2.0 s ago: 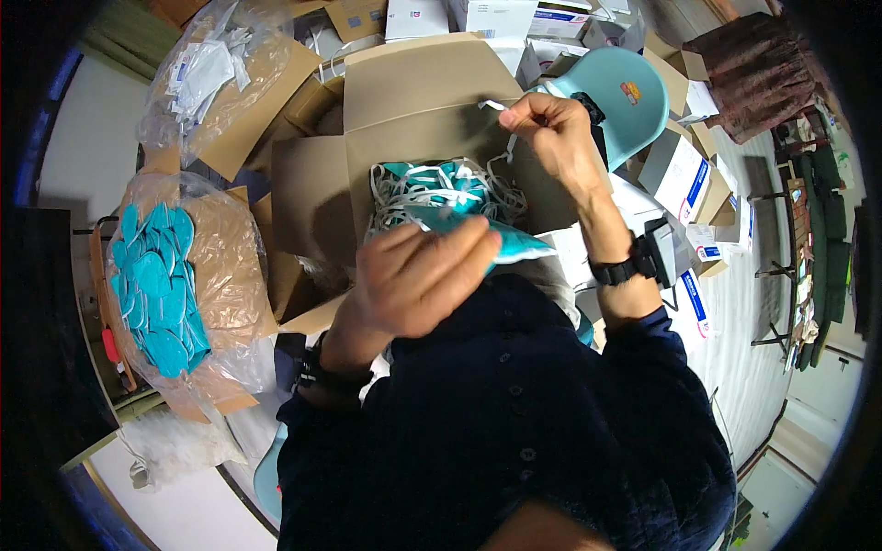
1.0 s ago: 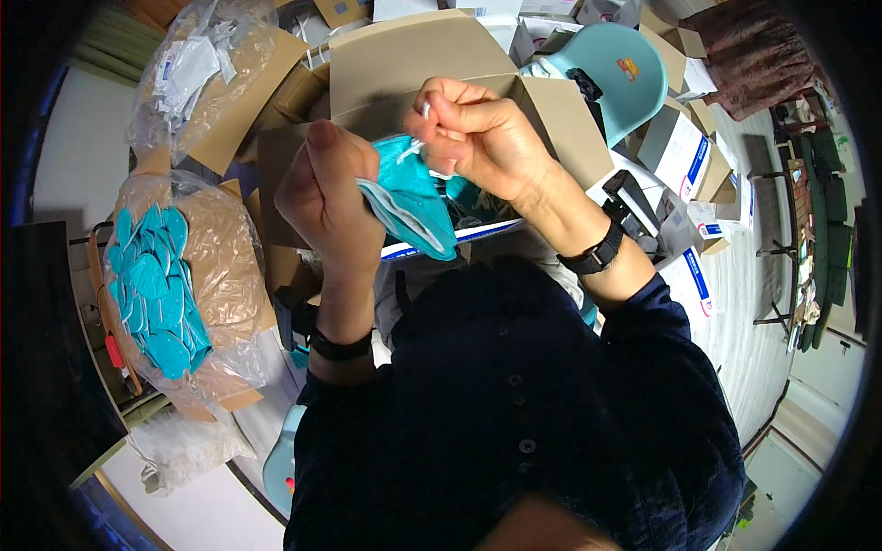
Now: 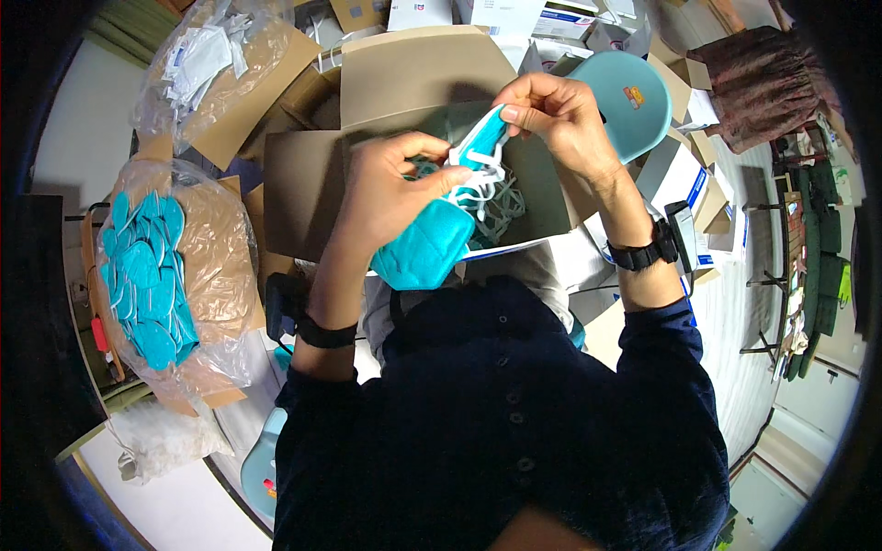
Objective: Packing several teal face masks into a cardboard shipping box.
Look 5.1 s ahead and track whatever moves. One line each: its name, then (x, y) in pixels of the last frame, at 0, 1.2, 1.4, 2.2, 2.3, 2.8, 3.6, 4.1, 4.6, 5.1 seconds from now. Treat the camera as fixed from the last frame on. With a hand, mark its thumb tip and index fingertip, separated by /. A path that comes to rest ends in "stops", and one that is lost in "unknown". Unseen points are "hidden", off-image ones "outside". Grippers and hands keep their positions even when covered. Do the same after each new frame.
teal face mask: (423, 248) (416, 231) (427, 236) (390, 242) (400, 245) (441, 216) (434, 201) (298, 175) (367, 170) (132, 248)
teal face mask: (481, 142) (400, 115) (408, 115) (396, 109) (441, 113) (457, 104) (405, 83) (305, 85) (384, 98) (115, 237)
left hand: (458, 171)/(454, 156) (403, 148)/(409, 157) (423, 151)/(431, 150) (392, 140)/(397, 148) (417, 147)/(420, 166) (441, 120)/(435, 129) (403, 111)/(401, 125) (250, 111)/(257, 97) (311, 116)/(328, 125) (119, 255)/(130, 268)
right hand: (500, 113)/(495, 111) (483, 125)/(483, 98) (453, 154)/(447, 131) (480, 115)/(478, 74) (479, 109)/(476, 75) (500, 88)/(508, 68) (433, 142)/(443, 134) (497, 153)/(497, 127) (375, 157)/(365, 118) (437, 143)/(431, 133)

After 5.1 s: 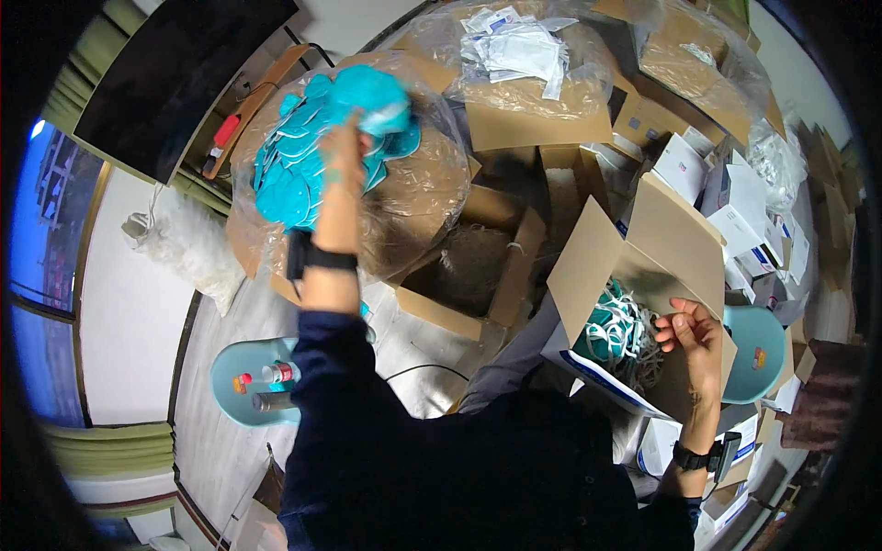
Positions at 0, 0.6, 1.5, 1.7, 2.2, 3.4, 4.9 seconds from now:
teal face mask: hidden hidden (681, 353) (692, 289) (696, 303) (684, 284) (655, 370)
left hand: (358, 112)/(356, 132) (678, 269)/(677, 266) (683, 328)/(683, 323) (687, 272)/(681, 269) (706, 302)/(699, 291) (670, 305)/(668, 292) (644, 349)/(654, 352)
right hand: (675, 314)/(672, 301) (646, 359)/(655, 362) (725, 326)/(723, 325) (728, 349)/(724, 347) (696, 313)/(700, 315) (684, 332)/(691, 327) (670, 344)/(673, 343)

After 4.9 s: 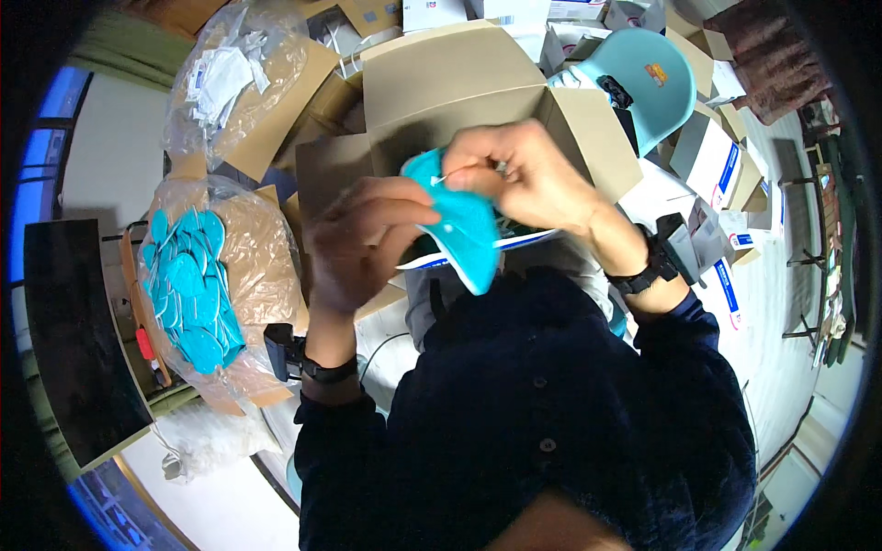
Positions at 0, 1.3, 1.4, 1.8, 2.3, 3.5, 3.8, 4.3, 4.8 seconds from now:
teal face mask: (459, 223) (379, 179) (375, 182) (376, 190) (429, 206) (438, 171) (456, 206) (432, 209) (471, 219)
bunch of teal face masks with white straps: hidden hidden hidden (458, 189) (505, 103) (523, 102) (556, 68) (583, 49) (555, 34)
left hand: (417, 221)/(422, 217) (355, 129)/(368, 156) (352, 132)/(362, 159) (354, 131)/(372, 148) (416, 130)/(421, 121) (442, 91)/(456, 76) (495, 139)/(508, 147) (474, 146)/(493, 156) (512, 162)/(513, 111)
right hand: (456, 181)/(456, 177) (486, 152)/(469, 138) (487, 157)/(465, 138) (478, 154)/(468, 143) (529, 73)/(529, 92) (560, 48)/(541, 62) (600, 36)/(574, 37) (629, 41)/(602, 35) (589, 33)/(565, 38)

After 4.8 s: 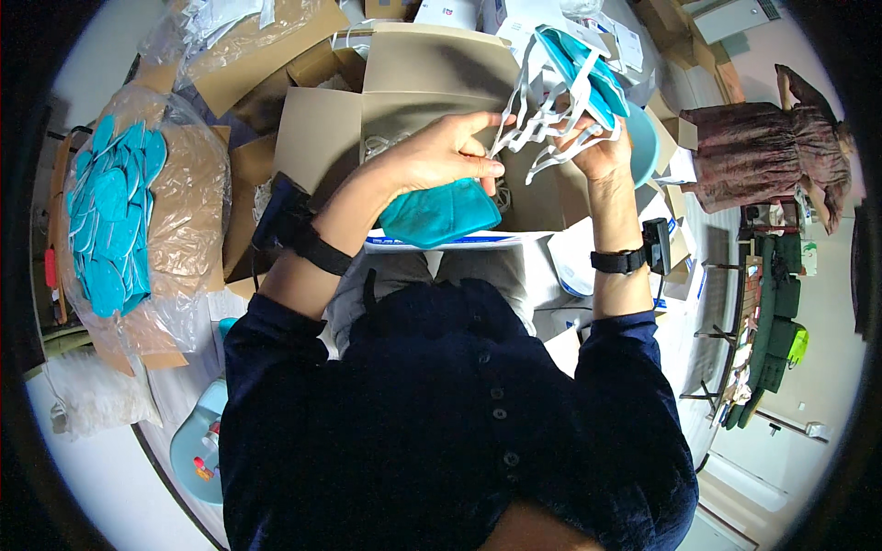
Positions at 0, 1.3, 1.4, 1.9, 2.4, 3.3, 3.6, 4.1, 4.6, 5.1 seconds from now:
teal face mask: (440, 212) (410, 184) (409, 174) (406, 180) (425, 200) (380, 197) (383, 204) (374, 216) (423, 160) (127, 159)
bunch of teal face masks with white straps: (582, 79) (579, 70) (563, 66) (537, 63) (530, 79) (541, 103) (525, 128) (480, 166) (445, 175) (410, 185)
left hand: (499, 170)/(512, 127) (469, 110)/(478, 131) (460, 103)/(475, 120) (472, 110)/(500, 115) (474, 130)/(476, 147) (411, 127)/(415, 147) (441, 143)/(437, 163) (435, 158)/(446, 172) (388, 85)/(384, 105) (117, 173)/(119, 175)
right hand: (602, 89)/(581, 85) (585, 92)/(584, 97) (572, 90)/(568, 93) (537, 91)/(525, 91) (555, 91)/(563, 102) (577, 111)/(567, 127) (563, 127)/(586, 93) (474, 179)/(454, 163) (424, 159)/(432, 139) (448, 173)/(443, 200)

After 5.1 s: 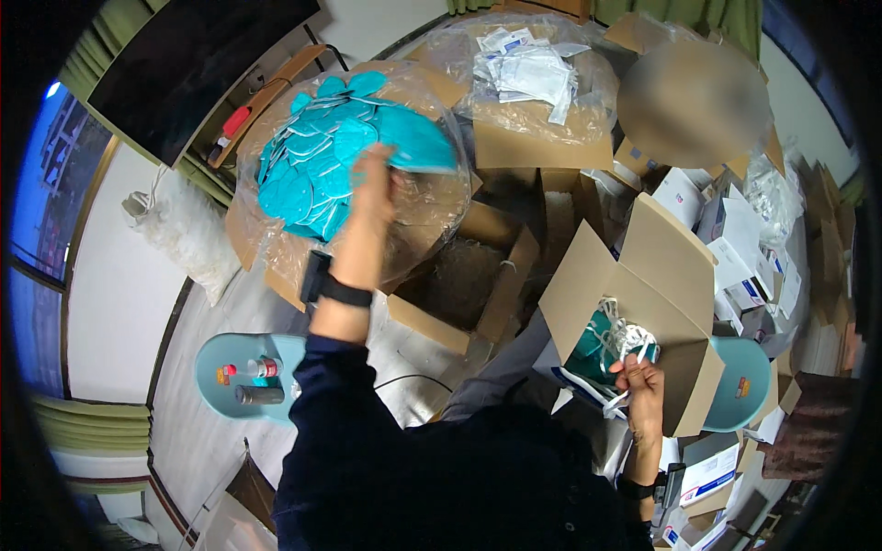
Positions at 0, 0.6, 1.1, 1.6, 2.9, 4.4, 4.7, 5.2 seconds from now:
bunch of teal face masks with white straps: (606, 347) (603, 356) (634, 381) hidden (679, 391) (684, 386) (666, 382) (665, 398)
left hand: (396, 140)/(395, 144) (652, 340)/(676, 328) (644, 368)/(644, 351) (631, 394)/(625, 380) (647, 326)/(628, 337) (629, 300)/(619, 314) (689, 323)/(679, 341) (677, 385)/(672, 369)
right hand: (635, 357)/(618, 372) (654, 348)/(620, 352) (656, 358)/(634, 366) (628, 380)/(621, 388) (723, 350)/(691, 380) (736, 348)/(732, 377) (721, 336)/(718, 367) (713, 336)/(710, 366)

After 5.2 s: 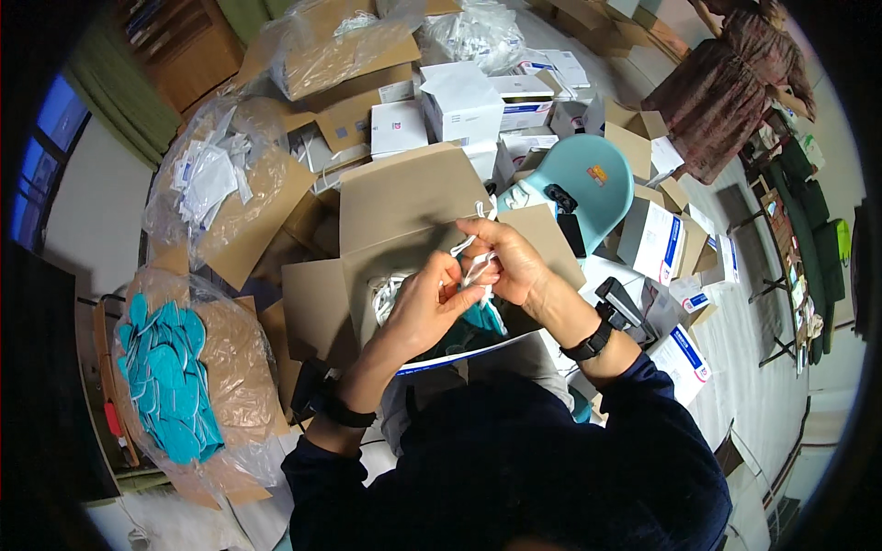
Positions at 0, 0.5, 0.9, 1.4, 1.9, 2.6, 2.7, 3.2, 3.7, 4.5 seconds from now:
bunch of teal face masks with white straps: (481, 311) (461, 307) (479, 297) (509, 286) (503, 282) (393, 228) (401, 233) (409, 243) hidden hidden
teal face mask with white straps: hidden hidden hidden hidden hidden hidden hidden (486, 205) (465, 226) (467, 232)
left hand: (479, 291)/(461, 284) (459, 291)/(448, 291) (459, 311)/(450, 328) (410, 341)/(406, 357) (479, 297)/(442, 255) (376, 243)/(372, 221) (382, 245)/(380, 222) (381, 254)/(388, 231) (481, 263)/(456, 252) (462, 260)/(452, 273)
right hand: (462, 222)/(491, 242) (458, 283)/(462, 295) (479, 273)/(490, 279) (535, 234)/(538, 237) (527, 235)/(550, 237) (514, 272)/(505, 270) (508, 242)/(500, 227) (512, 227)/(503, 229) (477, 242)/(472, 240) (465, 253)/(473, 263)

